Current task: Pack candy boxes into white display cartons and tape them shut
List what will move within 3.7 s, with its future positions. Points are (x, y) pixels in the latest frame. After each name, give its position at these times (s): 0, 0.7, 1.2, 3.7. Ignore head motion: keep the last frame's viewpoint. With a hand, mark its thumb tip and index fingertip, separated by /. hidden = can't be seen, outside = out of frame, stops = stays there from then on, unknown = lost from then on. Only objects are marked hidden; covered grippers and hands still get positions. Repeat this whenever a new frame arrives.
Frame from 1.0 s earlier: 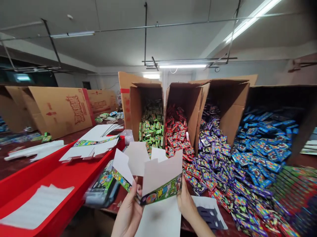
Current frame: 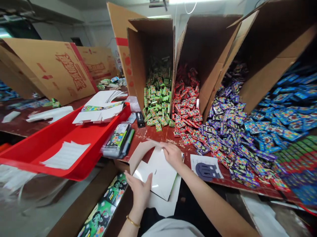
white display carton with green printed lid: (156, 174) (161, 171) (159, 173) (169, 141)
right hand: (165, 148)/(161, 143) (172, 168)/(186, 159) (173, 169)/(181, 156) outside

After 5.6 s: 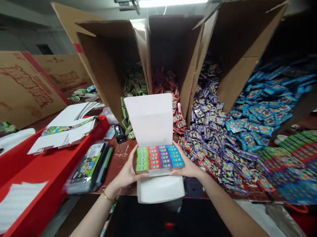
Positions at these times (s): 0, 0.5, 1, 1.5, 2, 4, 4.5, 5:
block of multicolored candy boxes: (158, 159) (146, 164) (144, 160) (143, 159) (146, 156) stops
block of multicolored candy boxes: hidden hidden hidden hidden (308, 167) (210, 235) (145, 186) (148, 184)
left hand: (148, 174)/(137, 146) (134, 182)/(133, 156) (145, 170)/(151, 152) (152, 176)/(151, 150) (219, 161)/(224, 144) outside/(163, 192) (137, 206)/(130, 182) (146, 201)/(143, 173)
right hand: (172, 174)/(173, 143) (161, 174)/(155, 152) (164, 170)/(165, 151) (166, 187)/(166, 167) (302, 201)/(311, 202) unknown

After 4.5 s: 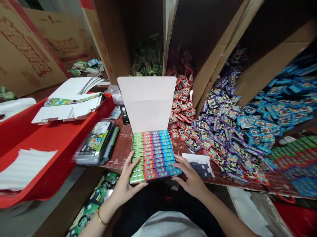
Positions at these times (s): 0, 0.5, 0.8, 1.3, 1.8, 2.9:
white display carton with green printed lid: (151, 148) (151, 148) (151, 148) (151, 148) (151, 148) (154, 166)
flat multicolored candy pack: hidden (205, 142) (195, 135) (153, 134) hidden hidden
left hand: (145, 181)/(140, 159) (152, 178)/(151, 154) (152, 180)/(151, 154) (151, 180)/(154, 159) (151, 180)/(144, 152) (147, 199)/(147, 156)
right hand: (176, 177)/(172, 166) (207, 161)/(207, 161) (186, 152)/(189, 142) (167, 145)/(164, 134) (165, 154)/(158, 151) (167, 183)/(162, 156)

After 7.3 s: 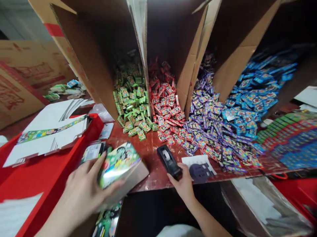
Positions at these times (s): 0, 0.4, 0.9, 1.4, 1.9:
right hand: (172, 173)/(178, 166) (176, 167)/(176, 170) (174, 170)/(173, 171) (176, 168)/(175, 168) (187, 183)/(187, 187)

